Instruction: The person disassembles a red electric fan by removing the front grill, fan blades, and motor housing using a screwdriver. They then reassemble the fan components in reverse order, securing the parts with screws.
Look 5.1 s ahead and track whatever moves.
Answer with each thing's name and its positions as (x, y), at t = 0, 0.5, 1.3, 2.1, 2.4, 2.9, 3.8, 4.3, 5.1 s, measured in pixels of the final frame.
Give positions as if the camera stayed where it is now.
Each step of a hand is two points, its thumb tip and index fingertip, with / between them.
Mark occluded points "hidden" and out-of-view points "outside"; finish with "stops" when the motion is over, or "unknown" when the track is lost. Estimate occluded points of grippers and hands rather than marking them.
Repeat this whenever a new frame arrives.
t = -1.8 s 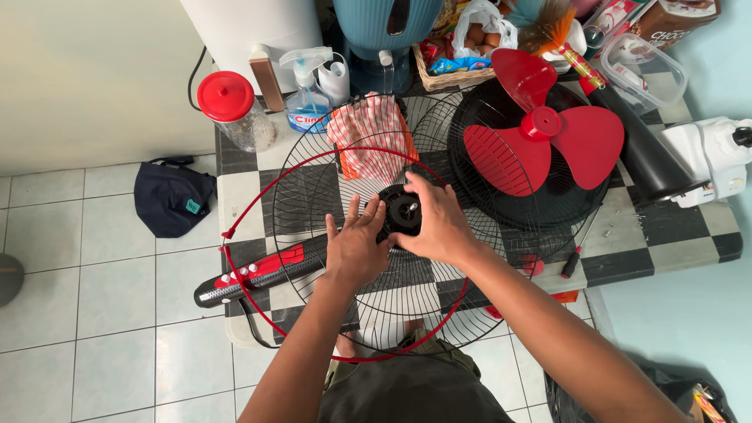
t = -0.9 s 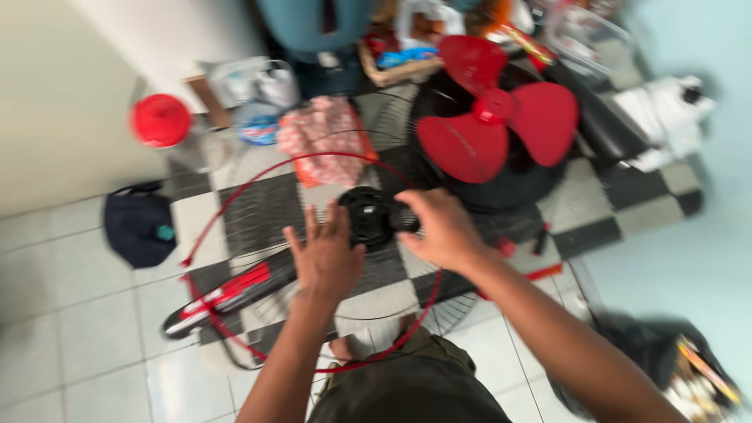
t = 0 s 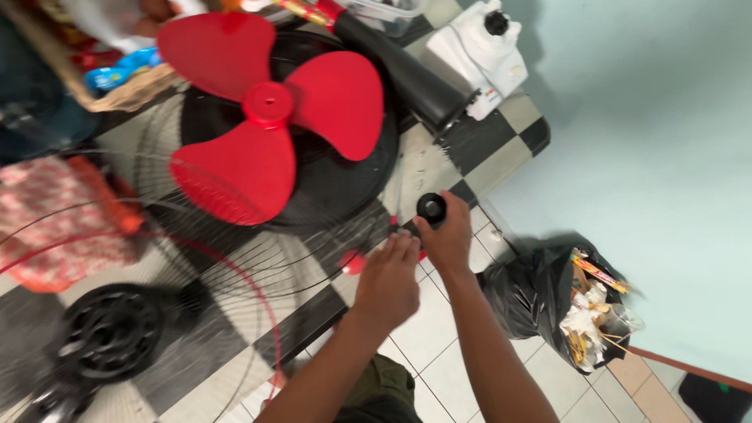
black wire rear fan grille: (115, 331) (115, 331) (115, 331) (105, 348) (64, 351) (340, 156) (302, 98) (313, 108) (301, 120)
left hand: (409, 275)/(412, 236) (420, 258)/(415, 220) (39, 388)/outside outside outside (43, 205)/outside (178, 195)/(135, 118) (227, 216)/(202, 166) (261, 225)/(200, 201)
right hand: (416, 218)/(442, 191) (420, 208)/(437, 184) (172, 315)/(150, 283) (296, 209)/(288, 192) (312, 219)/(314, 174) (487, 270)/(482, 216) (431, 214)/(412, 198) (401, 208)/(396, 190) (390, 233)/(375, 177)

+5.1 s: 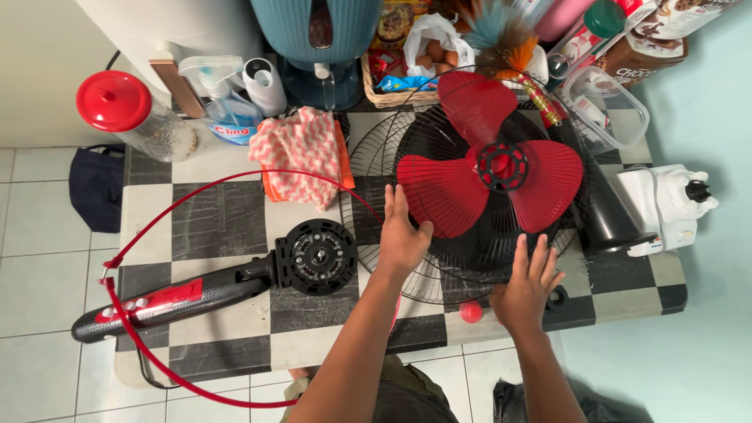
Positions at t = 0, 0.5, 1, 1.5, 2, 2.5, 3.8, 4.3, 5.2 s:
red grille rim ring: (253, 288) (253, 288) (253, 288) (273, 286) (275, 298) (247, 305) (476, 190) (486, 158) (474, 164)
left hand: (429, 224)/(394, 182) (426, 236)/(399, 190) (348, 272)/(350, 266) (134, 281)/(91, 276) (143, 282)/(142, 276) (130, 287)/(127, 274) (361, 149)/(357, 135) (408, 143)/(377, 116) (401, 330)/(399, 329)
right hand: (506, 287)/(524, 237) (502, 285)/(527, 237) (432, 256)/(425, 234) (264, 302)/(241, 304) (247, 307)/(230, 304) (186, 403)/(182, 367) (554, 278)/(566, 262) (568, 239)/(584, 229) (434, 242)/(431, 235)

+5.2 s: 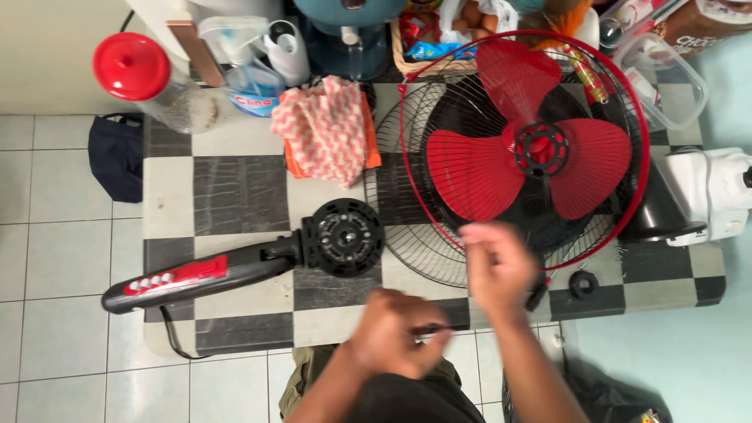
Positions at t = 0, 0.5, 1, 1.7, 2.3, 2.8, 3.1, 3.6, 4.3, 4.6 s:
fan motor with black and red control column: (249, 263) (264, 265) (273, 262) (292, 272) (303, 295) (286, 256) (259, 243) (261, 248) (265, 259) (267, 258)
left hand: (443, 335)/(440, 333) (317, 275)/(302, 227) (335, 260)/(320, 231) (335, 257)/(343, 239) (325, 238)/(362, 258) (305, 222)/(338, 211) (288, 221)/(314, 200) (305, 249)/(293, 207) (323, 255)/(310, 221) (323, 255)/(312, 221)
right hand: (476, 238)/(472, 231) (350, 281)/(394, 204) (349, 271)/(394, 194) (407, 296)/(419, 227) (363, 273)/(406, 205) (362, 292)/(404, 214) (388, 259)/(399, 206) (402, 238)/(398, 230) (378, 239)/(382, 224) (354, 235)/(373, 216)

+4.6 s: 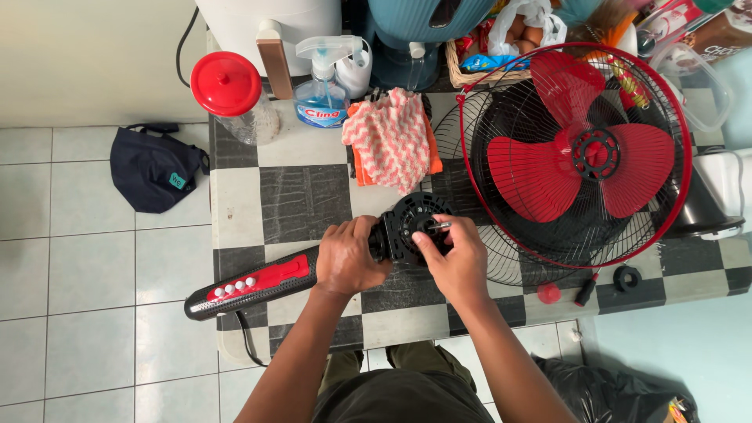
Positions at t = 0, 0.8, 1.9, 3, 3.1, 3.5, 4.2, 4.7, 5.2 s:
fan motor with black and red control column: (331, 261) (326, 260) (328, 268) (333, 255) (332, 253) (333, 246) (328, 253) (329, 246) (328, 245)
left hand: (383, 257)/(373, 224) (379, 264)/(365, 215) (365, 267)/(371, 251) (375, 257)/(372, 236) (376, 256)/(371, 234) (370, 249)/(369, 228) (366, 251)/(372, 232) (373, 249)/(368, 224) (352, 267)/(339, 224)
right hand: (417, 237)/(435, 219) (444, 241)/(459, 217) (416, 267)/(449, 226) (426, 257)/(455, 219) (428, 257)/(456, 219) (449, 242)/(454, 213) (454, 234)/(451, 217) (448, 243)/(457, 226) (458, 251)/(456, 247)

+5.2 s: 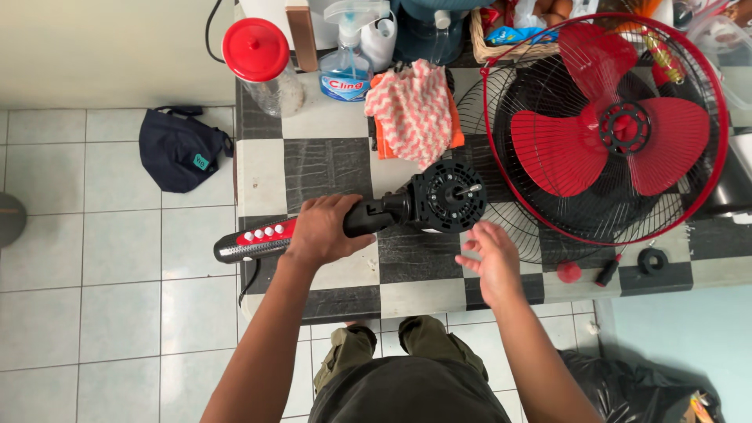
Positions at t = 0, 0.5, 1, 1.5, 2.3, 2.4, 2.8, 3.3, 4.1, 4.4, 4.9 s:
black and red screwdriver: (616, 261) (616, 261) (616, 262) (633, 294) (459, 246) (470, 250) (591, 240) (523, 212) (519, 208) (507, 197) (499, 197)
left hand: (369, 241)/(357, 199) (382, 235)/(376, 210) (505, 324)/(502, 321) (460, 299)/(459, 296) (361, 278)/(360, 261) (375, 279)/(378, 266) (441, 254)/(432, 249) (441, 238)/(399, 232) (442, 235)/(400, 230) stops
right hand: (476, 228)/(473, 224) (464, 277)/(461, 273) (584, 278)/(602, 283) (598, 308)/(603, 310) (477, 273)/(487, 257) (502, 272)/(509, 257) (654, 253)/(665, 241) (540, 219)/(557, 196) (525, 217)/(543, 195) (510, 200)/(548, 168) (503, 201)/(524, 159)

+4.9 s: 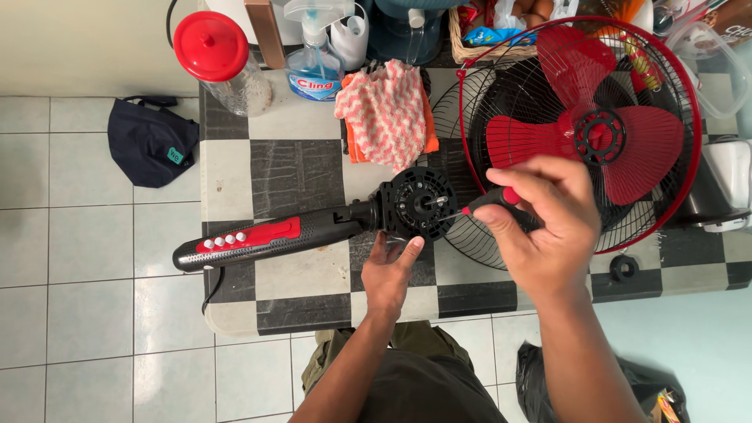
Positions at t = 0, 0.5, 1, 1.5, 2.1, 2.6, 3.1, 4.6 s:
black and red screwdriver: (469, 210) (467, 208) (458, 199) (459, 200) (457, 201) (451, 189) (428, 178) (312, 213)
left hand: (421, 240)/(385, 229) (418, 247)/(408, 255) (453, 215)/(451, 202) (446, 217)/(447, 203) (448, 217)/(447, 202) (445, 209)/(440, 193) (430, 201)/(421, 188) (332, 228)/(323, 229)
right hand: (478, 210)/(500, 169) (497, 198)/(506, 176) (480, 198)/(499, 169) (478, 182)/(488, 159) (479, 188)/(490, 159) (518, 176)/(526, 144) (414, 234)/(425, 221) (382, 287)/(384, 278)

